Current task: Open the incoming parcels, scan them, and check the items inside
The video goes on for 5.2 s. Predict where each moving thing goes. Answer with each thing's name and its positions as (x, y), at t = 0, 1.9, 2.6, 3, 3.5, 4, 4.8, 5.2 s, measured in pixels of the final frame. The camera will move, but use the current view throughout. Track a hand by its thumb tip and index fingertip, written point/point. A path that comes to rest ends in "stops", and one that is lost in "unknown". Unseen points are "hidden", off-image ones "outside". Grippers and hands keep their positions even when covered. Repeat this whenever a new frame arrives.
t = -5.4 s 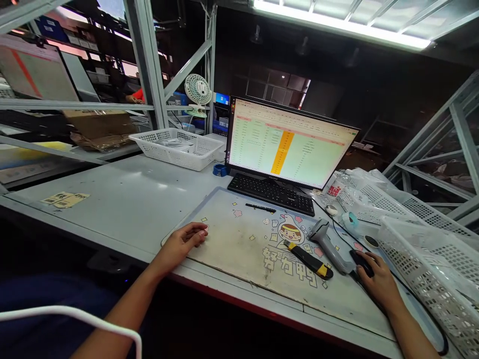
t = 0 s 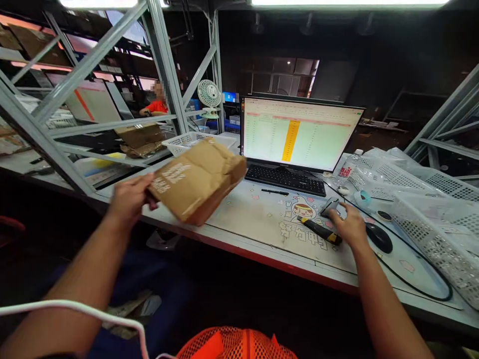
gray barcode scanner: (333, 210) (331, 211) (310, 235) (286, 237) (338, 209) (336, 218) (339, 221) (340, 222)
black and yellow utility knife: (320, 230) (320, 230) (320, 230) (320, 230) (320, 230) (320, 230) (320, 230) (310, 219)
right hand: (331, 210)/(336, 204) (330, 219)/(336, 217) (317, 250)/(319, 245) (292, 253)/(292, 244) (333, 214)/(338, 209) (329, 190)/(332, 185) (294, 197)/(298, 193) (309, 222)/(307, 219)

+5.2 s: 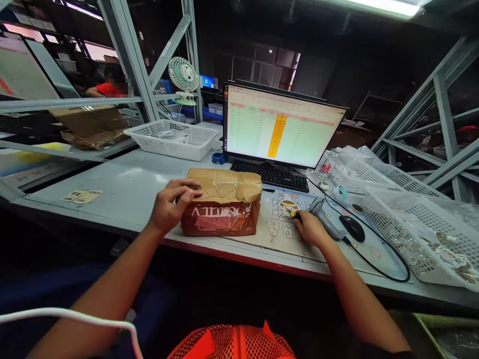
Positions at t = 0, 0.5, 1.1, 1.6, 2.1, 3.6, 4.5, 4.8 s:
brown cardboard parcel box: (222, 201) (215, 199) (209, 196) (230, 223) (234, 214) (226, 223) (225, 223) (225, 214)
black and yellow utility knife: (296, 216) (280, 202) (295, 224) (295, 233) (295, 217) (358, 213) (307, 243) (307, 243)
right hand: (296, 220)/(294, 217) (269, 186)/(268, 190) (287, 205)/(286, 211) (285, 208)/(286, 213) (273, 196)/(277, 204) (324, 210)/(325, 214) (253, 233)/(247, 221) (253, 234)/(248, 227)

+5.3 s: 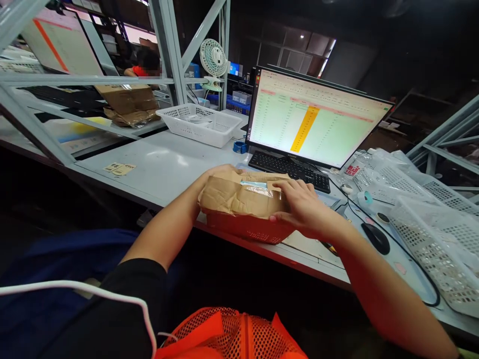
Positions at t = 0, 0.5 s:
right hand: (273, 214)/(272, 194) (286, 255)/(278, 243)

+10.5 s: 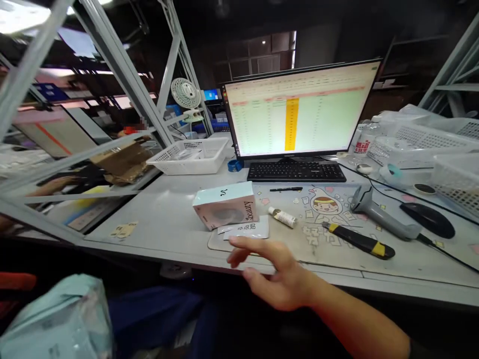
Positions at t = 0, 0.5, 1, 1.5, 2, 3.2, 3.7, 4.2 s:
gray barcode scanner: (380, 212) (380, 212) (380, 212) (367, 202) (367, 192) (379, 207) stops
pink and blue beauty box: (226, 206) (226, 206) (226, 206) (231, 197) (286, 212) (353, 322) hidden hidden
flat light blue wrapped box: hidden (170, 221) (181, 231) (167, 239) (167, 239) (167, 239) (167, 239) (182, 240)

